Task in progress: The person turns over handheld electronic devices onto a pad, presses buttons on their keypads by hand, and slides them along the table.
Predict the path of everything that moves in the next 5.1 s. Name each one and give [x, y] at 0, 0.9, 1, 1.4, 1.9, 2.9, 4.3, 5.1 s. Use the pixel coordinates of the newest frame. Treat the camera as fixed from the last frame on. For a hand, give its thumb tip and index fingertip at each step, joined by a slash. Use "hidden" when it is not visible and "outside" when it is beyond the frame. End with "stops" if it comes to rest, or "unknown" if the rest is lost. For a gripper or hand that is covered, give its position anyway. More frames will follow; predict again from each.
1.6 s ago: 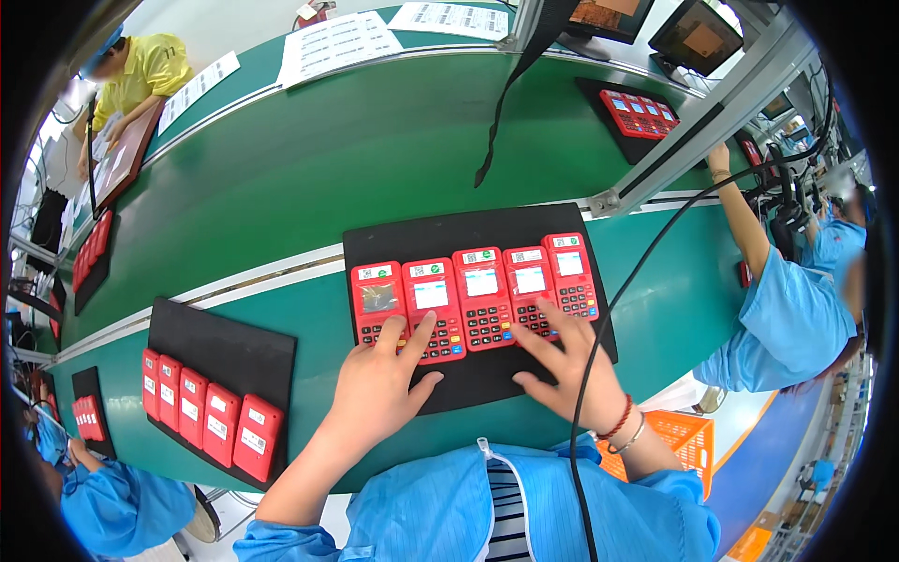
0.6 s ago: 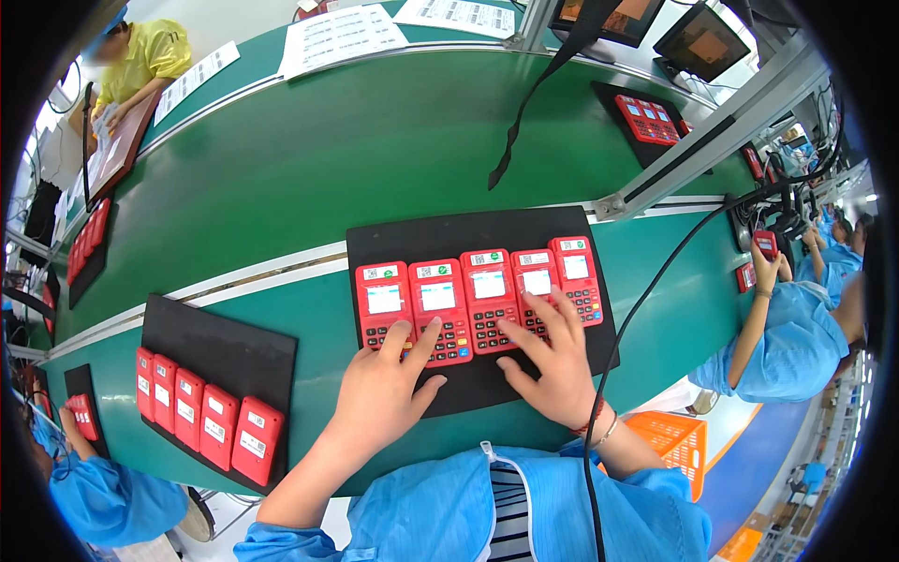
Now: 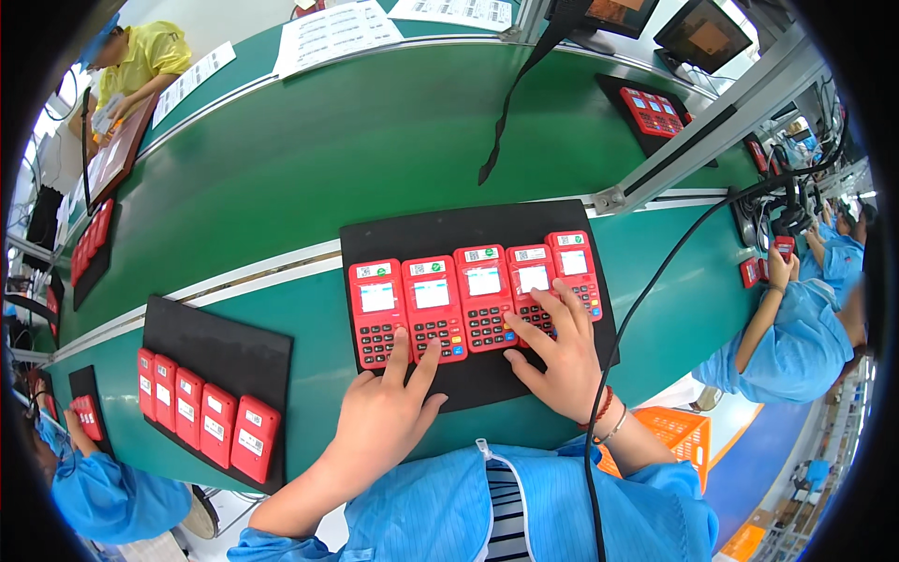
black pad: [471, 301] [471, 301] [478, 305] [447, 315] stops
red handheld terminal: [378, 311] [378, 311] [384, 311] [344, 335] [343, 327] stops
red handheld terminal: [434, 308] [434, 308] [438, 306] [395, 330] stops
red handheld terminal: [486, 296] [486, 296] [490, 296] [452, 320] [443, 305] stops
red handheld terminal: [534, 289] [534, 289] [538, 293] [501, 315] stops
red handheld terminal: [575, 274] [575, 274] [578, 277] [549, 297] stops
left hand: [433, 401]/[430, 346] [373, 369]/[344, 315] [379, 364]/[348, 313] [351, 383]/[315, 329] [511, 357]/[505, 276] [508, 352]/[506, 278] unknown
right hand: [514, 358]/[505, 319] [599, 291]/[614, 267] [593, 293]/[606, 271] [564, 314]/[569, 296] [554, 340]/[565, 291] [553, 338]/[566, 291] [483, 346]/[486, 306] [471, 366]/[474, 306]

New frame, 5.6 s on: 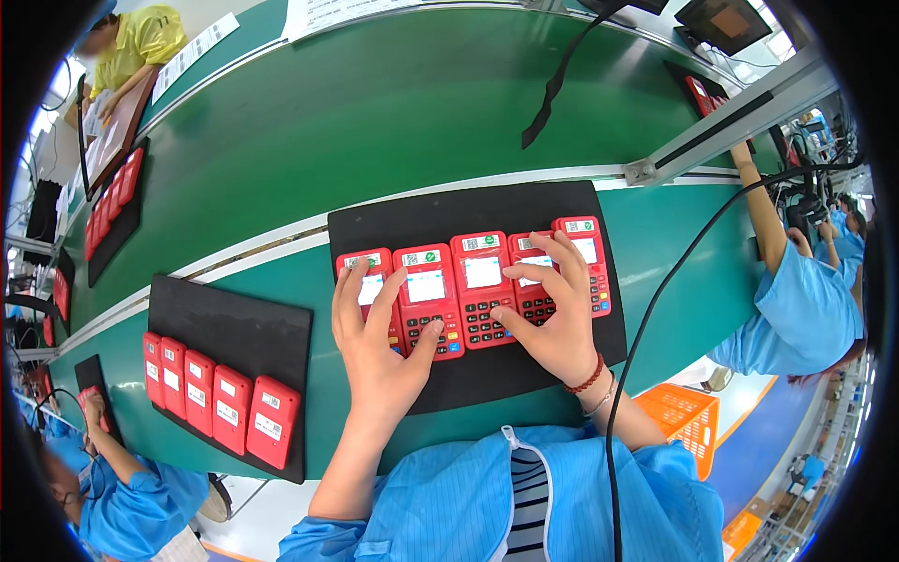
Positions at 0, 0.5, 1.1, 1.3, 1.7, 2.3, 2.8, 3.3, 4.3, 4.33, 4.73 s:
black pad: [471, 288] [471, 288] [454, 187] [436, 114] [454, 90] stops
black pad: [228, 367] [228, 367] [228, 367] [228, 367] [228, 367] [365, 334] [486, 283] stops
black pad: [93, 391] [93, 391] [93, 391] [93, 391] [93, 391] [138, 365] [163, 365] [238, 335] stops
red handheld terminal: [368, 295] [368, 295] [349, 184] [340, 108] [352, 83] stops
red handheld terminal: [428, 301] [428, 301] [402, 173] [386, 100] [401, 73] stops
red handheld terminal: [485, 288] [485, 288] [450, 157] [429, 90] [450, 67] stops
red handheld terminal: [535, 281] [535, 281] [505, 152] [479, 88] [499, 68] stops
red handheld terminal: [584, 260] [584, 260] [546, 138] [517, 81] [540, 65] stops
red handheld terminal: [152, 370] [152, 370] [152, 370] [152, 370] [152, 370] [243, 381] [396, 343] [396, 343] [396, 343] [403, 340] [367, 332]
red handheld terminal: [173, 377] [173, 377] [173, 377] [173, 377] [173, 377] [287, 378] [454, 329] [454, 329] [454, 329] [454, 329] [447, 322]
red handheld terminal: [199, 392] [199, 392] [199, 392] [199, 392] [199, 392] [337, 381] [507, 315] stops
red handheld terminal: [232, 409] [232, 409] [232, 409] [232, 409] [232, 409] [392, 382] [555, 309] stops
red handheld terminal: [272, 421] [272, 421] [272, 421] [272, 421] [272, 421] [449, 359] [611, 270] stops
set of five red terminals: [93, 405] [93, 405] [93, 405] [93, 405] [93, 405] [133, 368] [149, 367] [223, 339] stops
left hand: [425, 326]/[401, 273] [427, 348]/[401, 278] [190, 334]/[179, 327] [206, 341]/[186, 327] [220, 405]/[196, 394] [172, 395]/[169, 399] [217, 390]/[220, 411] [385, 390]/[376, 372] [425, 371]/[401, 334] [437, 383]/[417, 341] [380, 375]/[348, 328]
right hand: [501, 314]/[509, 275] [506, 336]/[506, 296] [517, 254]/[529, 210] [488, 173]/[496, 139] [340, 370]/[345, 370] [481, 320]/[489, 329] [533, 211]/[539, 184] [400, 142]/[388, 120] [422, 134]/[405, 111] [425, 132]/[408, 109] [437, 361]/[431, 309]

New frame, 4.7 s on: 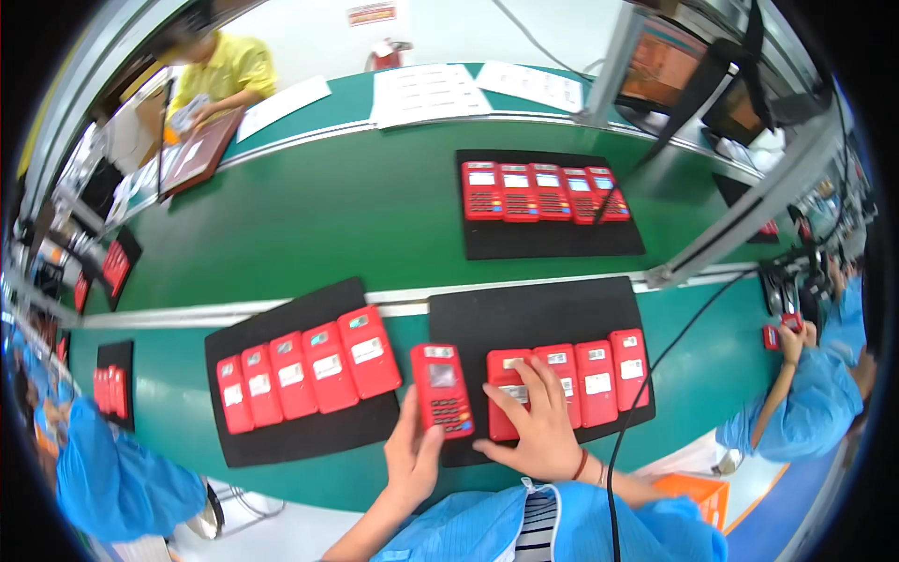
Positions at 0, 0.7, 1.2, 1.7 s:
red handheld terminal: [442, 391] [469, 373] [466, 382] [466, 382]
left hand: [444, 429]/[421, 387] [507, 406]/[488, 359] [500, 424]/[490, 381] [488, 428]/[476, 387]
right hand: [493, 423]/[498, 379] [572, 405]/[570, 365] [602, 405]/[614, 373] [641, 389]/[652, 359]

